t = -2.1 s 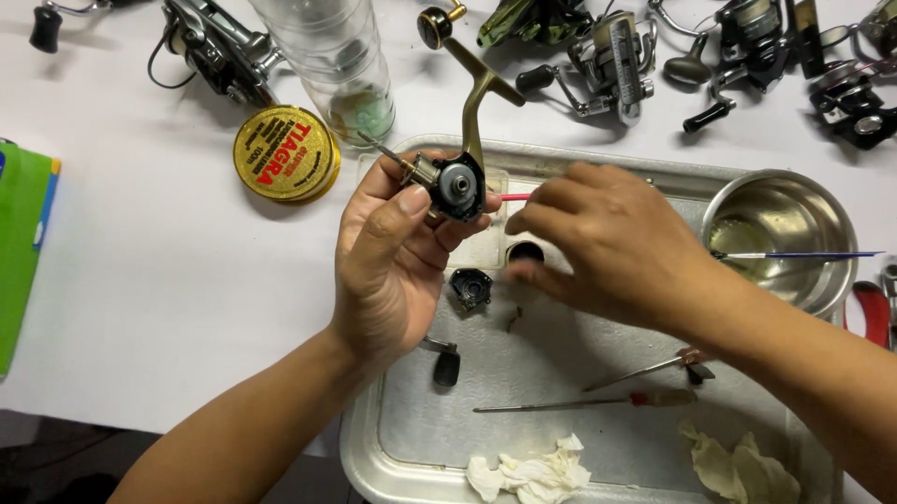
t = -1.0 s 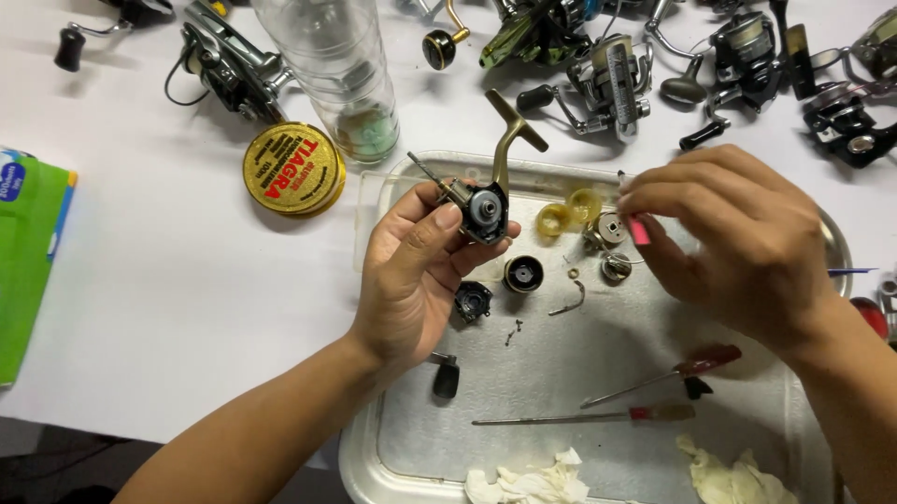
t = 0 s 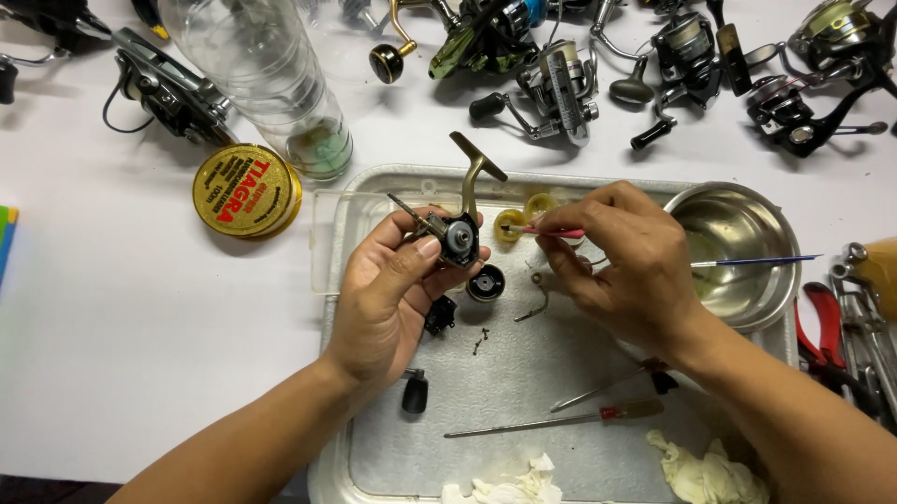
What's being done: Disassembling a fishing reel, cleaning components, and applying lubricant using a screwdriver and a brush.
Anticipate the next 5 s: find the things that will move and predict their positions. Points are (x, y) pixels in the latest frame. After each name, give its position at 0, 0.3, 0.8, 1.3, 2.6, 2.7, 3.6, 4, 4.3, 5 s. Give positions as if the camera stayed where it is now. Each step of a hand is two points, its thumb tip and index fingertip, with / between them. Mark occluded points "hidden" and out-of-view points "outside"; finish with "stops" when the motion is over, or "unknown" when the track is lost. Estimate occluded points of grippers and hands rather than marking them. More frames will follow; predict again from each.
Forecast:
bronze fishing reel body: (460, 235) (469, 240) (528, 298) (530, 310) (523, 306) (503, 273) (483, 255) (491, 259) (509, 280) (521, 296)
pink-handled brush: (561, 232) (610, 223) (694, 328) (644, 356) (696, 332) (755, 305) (599, 223) (673, 232) (689, 335) (640, 357)
left hand: (436, 246)/(449, 217) (442, 242)/(447, 228) (499, 297)/(497, 291) (504, 308)/(491, 295) (497, 302)/(490, 289) (476, 279)/(469, 265) (454, 261)/(451, 248) (463, 263)/(456, 254) (481, 280)/(477, 269) (492, 295)/(482, 286)
right hand: (542, 243)/(542, 227) (598, 223)/(609, 221) (675, 328)/(718, 317) (624, 353)/(646, 345) (679, 330)/(725, 323) (751, 295)/(780, 298) (590, 228)/(590, 219) (673, 230)/(688, 228) (690, 340)/(704, 331) (635, 355)/(640, 348)

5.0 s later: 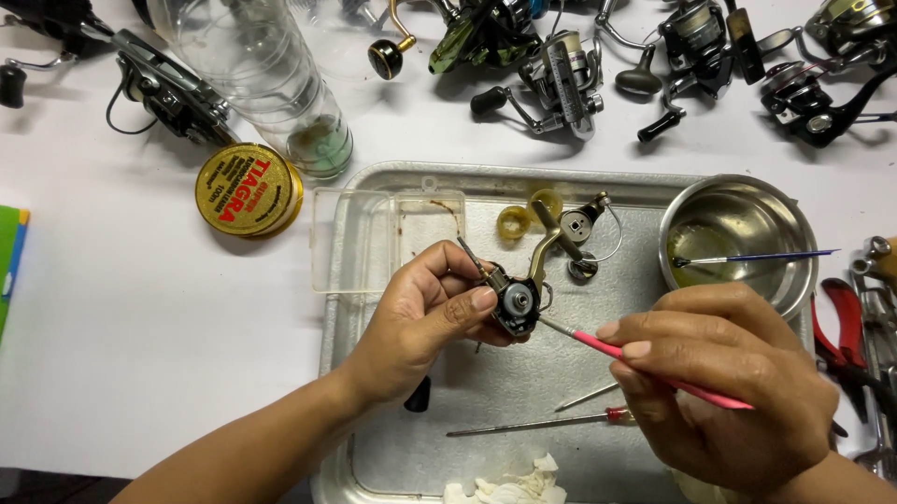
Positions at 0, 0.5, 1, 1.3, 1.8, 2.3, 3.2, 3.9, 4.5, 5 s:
bronze fishing reel body: (519, 297) (524, 301) (532, 314) (535, 322) (537, 323) (511, 288) (491, 266) (511, 283) (523, 298) (528, 307)
pink-handled brush: (638, 361) (619, 383) (614, 382) (620, 383) (619, 378) (686, 222) (595, 233) (650, 351) (603, 362) (615, 357)
left hand: (488, 296)/(479, 286) (497, 305)/(479, 295) (508, 319)/(490, 304) (514, 330)/(494, 311) (513, 332)/(494, 312) (489, 293)/(472, 284) (470, 271)/(454, 266) (487, 285)/(470, 282) (502, 304)/(484, 294) (509, 314)/(490, 300)
right hand: (632, 360)/(637, 353) (598, 383)/(615, 372) (594, 382)/(607, 371) (601, 381)/(617, 373) (599, 373)/(615, 368) (673, 217)/(692, 215) (583, 233)/(574, 225) (646, 355)/(657, 348) (594, 357)/(594, 357) (600, 352)/(604, 352)

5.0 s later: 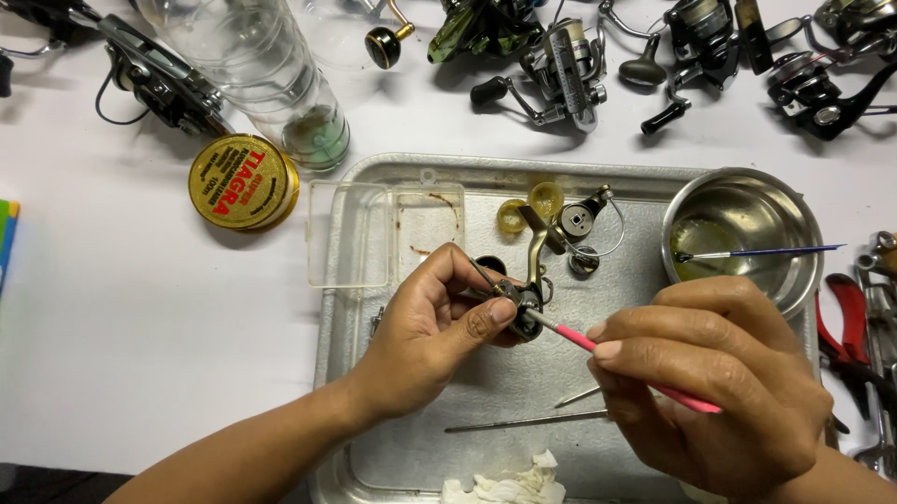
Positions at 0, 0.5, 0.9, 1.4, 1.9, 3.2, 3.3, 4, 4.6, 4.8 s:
pink-handled brush: (617, 357) (620, 364) (619, 360) (641, 335) (633, 350) (635, 358) (647, 360) (634, 364) (643, 351) (636, 374)
left hand: (508, 311)/(489, 297) (508, 312)/(492, 298) (508, 311)/(492, 297) (503, 307)/(498, 295) (500, 304)/(496, 292) (494, 293)/(492, 286) stops
right hand: (601, 351)/(605, 352) (606, 361)/(611, 358) (614, 363)/(608, 357) (628, 330)/(634, 331) (620, 352)/(622, 348) (624, 347)/(632, 349) (628, 344)/(638, 351) (620, 358)/(623, 354) (632, 348)/(630, 339) (625, 373)/(623, 363)

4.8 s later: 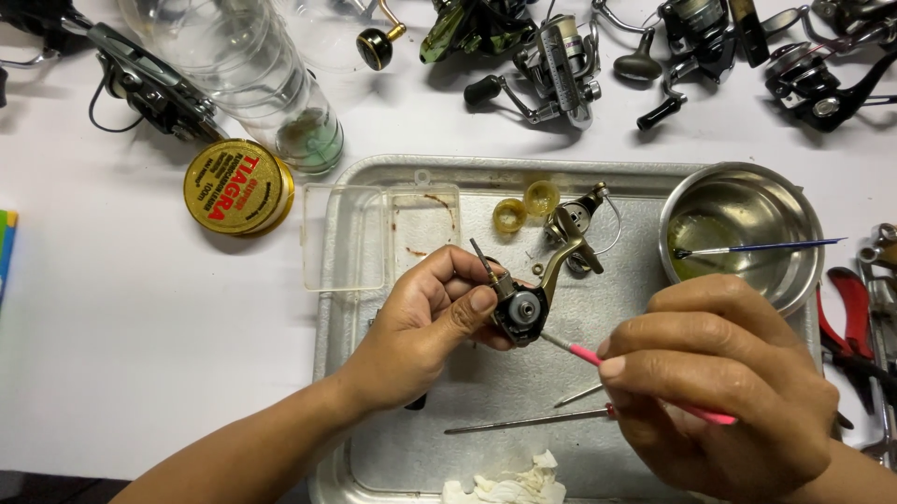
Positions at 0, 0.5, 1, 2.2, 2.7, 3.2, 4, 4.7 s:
bronze fishing reel body: (524, 304) (525, 308) (528, 313) (528, 315) (527, 309) (531, 310) (513, 288) (501, 266)
pink-handled brush: (628, 374) (664, 368) (655, 352) (667, 338) (636, 364) (637, 375) (739, 331) (600, 212)
left hand: (491, 295)/(491, 286) (490, 299)/(496, 290) (494, 306)/(505, 291) (491, 298)/(498, 295) (491, 294)/(495, 293) (496, 304)/(490, 296) (479, 293)/(480, 272) (480, 293)/(473, 256)
right hand: (616, 374)/(615, 363) (654, 344)/(659, 363) (646, 340)/(643, 348) (659, 324)/(654, 332) (644, 386)/(627, 362) (606, 361)/(624, 365) (741, 326)/(759, 316) (584, 214)/(583, 204)

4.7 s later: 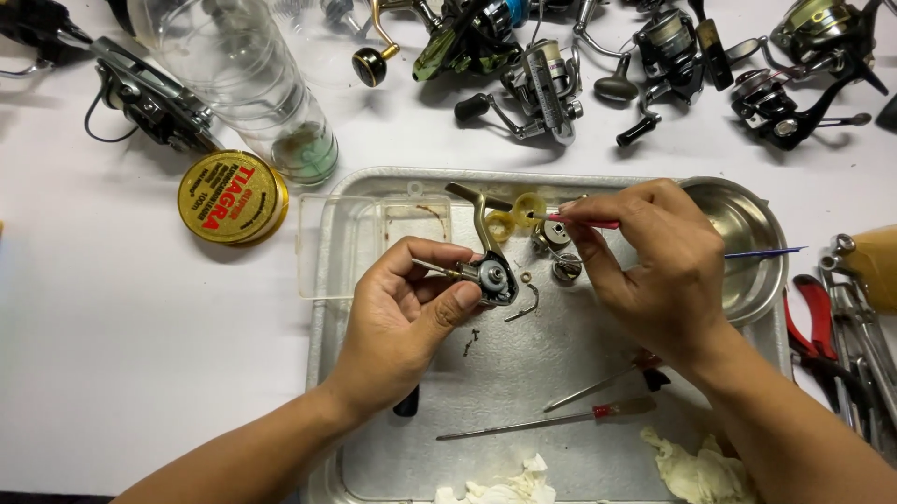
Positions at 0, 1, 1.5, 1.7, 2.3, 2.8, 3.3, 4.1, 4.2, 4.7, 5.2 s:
bronze fishing reel body: (493, 272) (498, 278) (499, 282) (499, 283) (505, 288) (515, 297) (521, 311) (522, 315) stops
pink-handled brush: (584, 221) (667, 312) (594, 347) (602, 349) (601, 350) (600, 353) (614, 347) (623, 352) (638, 359) (636, 336) (628, 351)
left hand: (474, 296)/(466, 262) (480, 299)/(472, 270) (485, 305)/(472, 273) (485, 306)/(475, 273) (489, 312)/(479, 279) (494, 318)/(488, 282) (501, 328)/(491, 285) (502, 331)/(492, 288) (503, 333)/(490, 292) stops
right hand: (570, 222)/(569, 214) (667, 324)/(683, 313) (582, 343)/(589, 344) (593, 365)/(600, 349) (586, 342)/(591, 347) (591, 360)/(597, 352) (607, 354)/(601, 344) (606, 347)/(612, 344) (621, 352)/(628, 350) (623, 327)/(629, 331) (616, 344)/(618, 340)

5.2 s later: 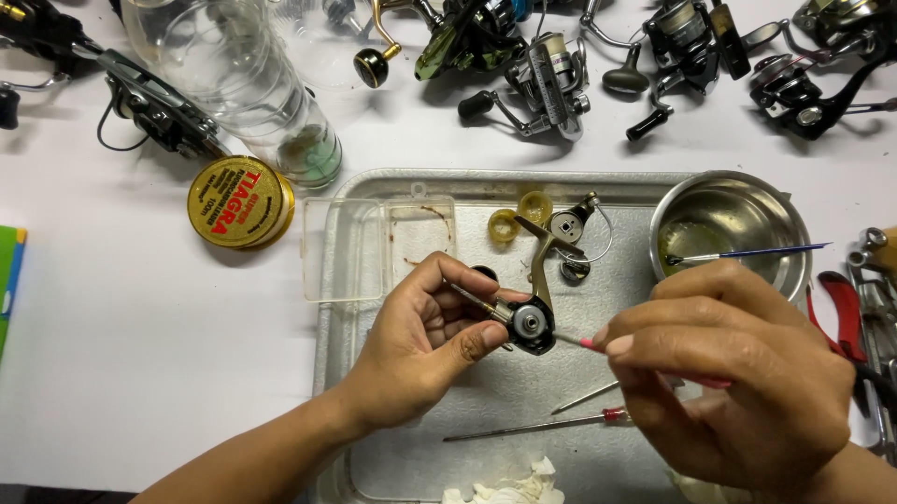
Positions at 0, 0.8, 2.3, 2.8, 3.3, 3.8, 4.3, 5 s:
bronze fishing reel body: (530, 319) (533, 327) (517, 390) (523, 381) (523, 386) (518, 376) (509, 372) (519, 385)
pink-handled brush: (631, 358) (667, 356) (597, 346) (596, 351) (604, 343) (604, 353) (583, 359) (591, 349)
left hand: (504, 332)/(488, 298) (507, 338)/(485, 301) (508, 350)/(515, 356) (507, 355)/(514, 350) (512, 364)/(516, 364) (510, 343)/(496, 351) (511, 340)/(490, 347) (516, 360)/(495, 363)
right hand: (618, 351)/(620, 347) (659, 354)/(660, 347) (562, 376)/(556, 365) (569, 364)/(563, 367) (559, 376)/(576, 396) (555, 370)/(561, 373) (549, 365)/(551, 367) (551, 384)/(577, 401)

